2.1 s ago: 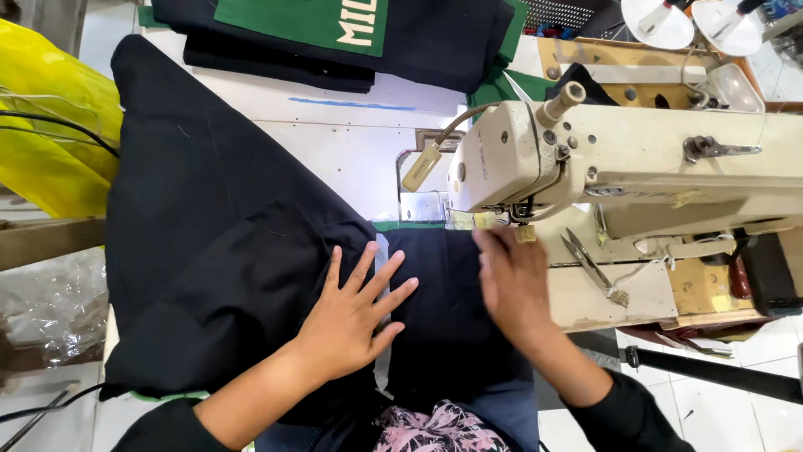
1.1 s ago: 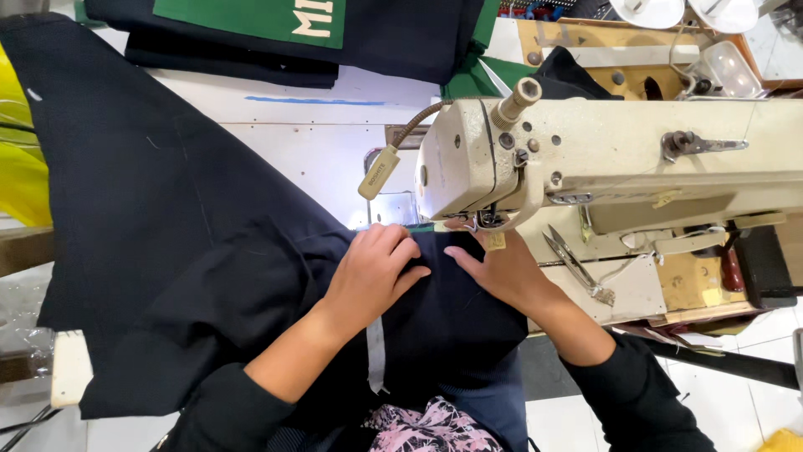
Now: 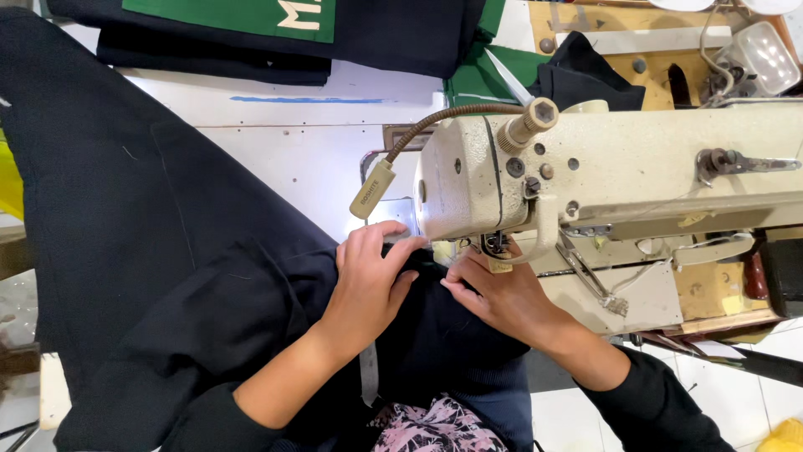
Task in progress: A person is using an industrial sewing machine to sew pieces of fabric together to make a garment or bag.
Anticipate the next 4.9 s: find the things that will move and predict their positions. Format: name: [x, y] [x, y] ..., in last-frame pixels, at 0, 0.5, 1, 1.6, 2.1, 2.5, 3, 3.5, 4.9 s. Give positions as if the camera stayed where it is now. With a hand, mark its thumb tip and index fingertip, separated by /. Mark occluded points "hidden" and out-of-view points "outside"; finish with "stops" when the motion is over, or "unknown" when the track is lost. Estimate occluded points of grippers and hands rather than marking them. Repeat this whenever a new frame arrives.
black fabric garment piece with green trim: [248, 266] [250, 268] [252, 268] [255, 264] [257, 267] [255, 263] [247, 261] [248, 255] [249, 241]
left hand: [411, 272]/[421, 242] [412, 272]/[415, 269] [427, 276]/[424, 271] [421, 278]/[423, 270] [420, 279]/[427, 264] [414, 285]/[425, 259] [413, 282]/[423, 259] [408, 271]/[418, 251] [403, 262]/[415, 246]
right hand: [451, 282]/[460, 291] [448, 278]/[456, 279] [475, 249]/[449, 241] [524, 233]/[518, 250] [448, 292]/[434, 263] [442, 279]/[440, 240] [448, 248]/[430, 223] [434, 281]/[432, 250] [480, 236]/[484, 231]

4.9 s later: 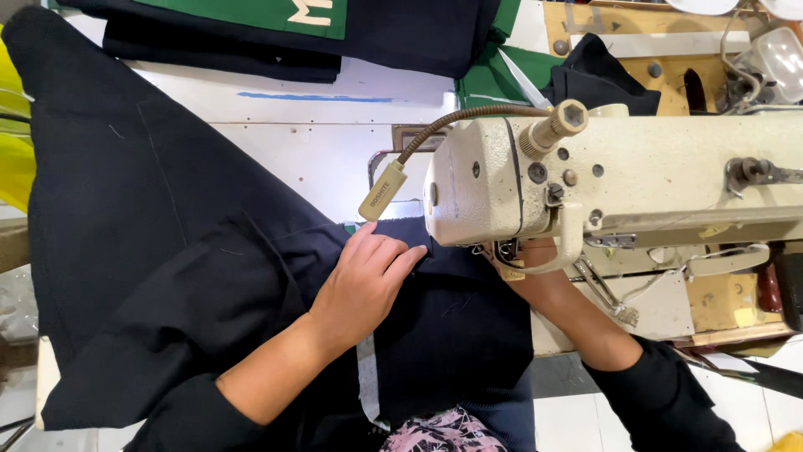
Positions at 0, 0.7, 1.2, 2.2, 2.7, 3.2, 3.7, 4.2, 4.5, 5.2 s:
black fabric garment piece with green trim: [251, 241] [248, 238] [247, 237] [255, 245] [249, 257] [244, 267] [251, 265] [256, 281] [259, 278] [247, 270]
left hand: [408, 265]/[421, 249] [407, 264]/[425, 247] [404, 262]/[422, 245] [410, 257]/[425, 243] [406, 307]/[392, 258] [396, 317]/[394, 274] [413, 343]/[425, 302] [425, 405]/[431, 369] [444, 390]/[441, 353] [449, 354]/[428, 287]
right hand: [487, 239]/[491, 235] [494, 232]/[498, 224] [487, 243]/[491, 233] [472, 263]/[477, 243] [437, 284]/[440, 244] [493, 276]/[514, 248] [489, 337]/[490, 318] [451, 417]/[458, 392] [464, 320]/[462, 301] [782, 338]/[783, 328]

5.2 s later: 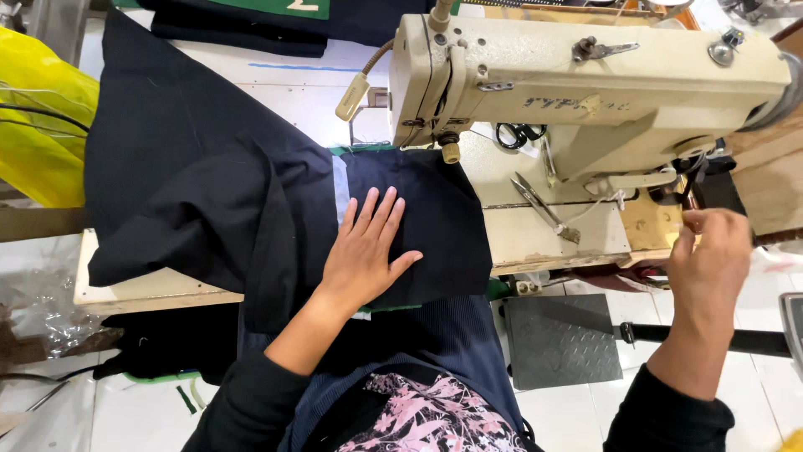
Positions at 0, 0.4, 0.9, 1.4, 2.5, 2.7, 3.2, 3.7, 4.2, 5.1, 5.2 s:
black fabric garment piece with green trim: [257, 176] [263, 172] [259, 171] [260, 180] [263, 175] [266, 169] [270, 162] [257, 159] [258, 151] [262, 148] [260, 144]
left hand: [421, 255]/[402, 201] [401, 253]/[405, 215] [399, 258]/[417, 240] [423, 292]/[417, 254] [432, 293]/[419, 269] [388, 187]/[386, 147] [385, 193]/[384, 187] [386, 206]/[392, 171] [384, 203]/[397, 168] [373, 167]/[381, 168] [374, 180]/[382, 180]
right hand: [691, 229]/[690, 220] [448, 281]/[430, 271] [451, 319]/[462, 304] [429, 278]/[427, 270] [433, 243]/[409, 235] [424, 242]/[409, 241] [419, 267]/[407, 225] [433, 205]/[410, 182] [434, 199]/[407, 171] [427, 220]/[432, 209] [417, 213]/[418, 206]

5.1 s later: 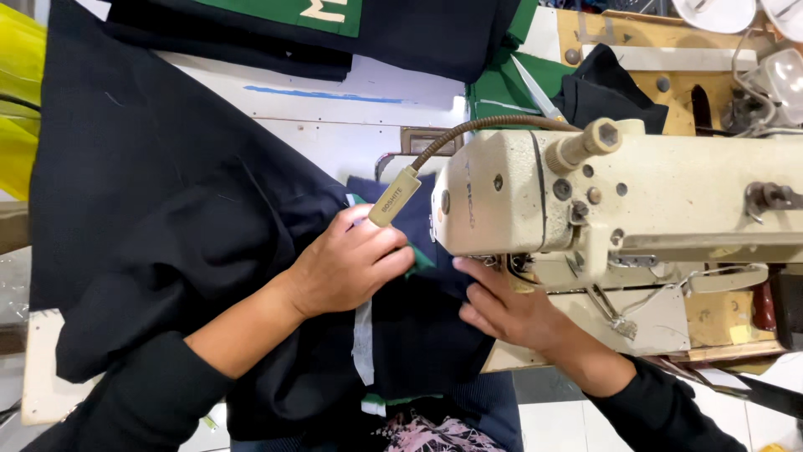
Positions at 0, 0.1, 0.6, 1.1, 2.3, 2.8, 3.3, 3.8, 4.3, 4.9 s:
black fabric garment piece with green trim: [257, 220] [254, 226] [264, 234] [261, 235] [246, 211] [242, 203] [249, 211] [252, 214] [244, 210] [239, 207]
left hand: [400, 263]/[408, 254] [403, 291]/[411, 277] [406, 322]/[398, 264] [415, 303]/[433, 281] [406, 296]/[427, 270] [406, 277]/[425, 254] [442, 321]/[426, 254] [409, 301]/[437, 262] [412, 307]/[419, 290] [415, 313]/[434, 298]
right hand: [458, 313]/[464, 297] [449, 315]/[451, 303] [456, 319]/[448, 304] [456, 310]/[441, 303] [447, 299]/[453, 244] [445, 282]/[452, 236] [450, 311]/[445, 278] [444, 324]/[455, 313] [450, 350]/[458, 313] [460, 339]/[448, 300]

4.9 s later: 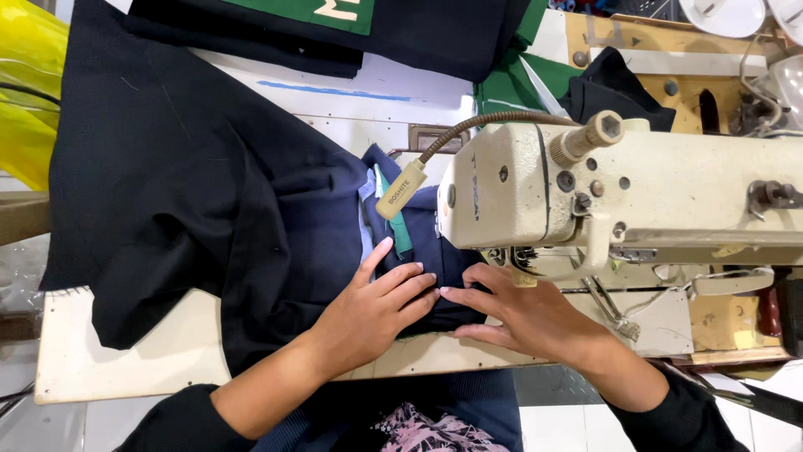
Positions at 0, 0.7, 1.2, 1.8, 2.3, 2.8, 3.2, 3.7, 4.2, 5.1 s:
black fabric garment piece with green trim: [248, 198] [249, 182] [249, 181] [244, 179] [245, 180] [248, 180] [247, 166] [246, 165] [251, 162] [249, 154]
left hand: [417, 307]/[436, 293] [412, 266]/[429, 260] [415, 268]/[424, 271] [407, 275]/[427, 278] [432, 298]/[423, 278] [426, 298]/[424, 281] [424, 270]/[416, 258] [416, 266]/[414, 256] [418, 260]/[420, 247] [419, 253]/[412, 236]
right hand: [461, 335]/[450, 296] [470, 282]/[481, 261] [454, 259]/[452, 256] [450, 336]/[444, 273] [464, 296]/[461, 278] [466, 304]/[442, 285] [454, 288]/[454, 253] [464, 295]/[454, 272] [462, 274]/[452, 252] [472, 283]/[468, 252]

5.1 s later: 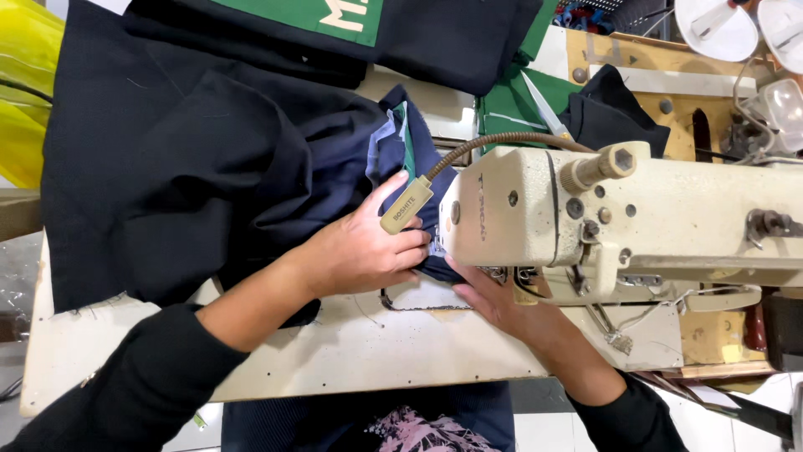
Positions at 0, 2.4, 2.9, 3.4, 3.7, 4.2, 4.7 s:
black fabric garment piece with green trim: [251, 166] [249, 175] [228, 160] [171, 189] [144, 324] [131, 336] [129, 331]
metal thread snips: [596, 311] [596, 311] [596, 311] [596, 311] [586, 307] [502, 335] [384, 294]
left hand: [423, 273]/[417, 256] [432, 243]/[422, 226] [415, 183]/[403, 176] [350, 187]/[338, 181] [340, 327]/[321, 328] [298, 284]/[287, 284] [300, 290]/[288, 293]

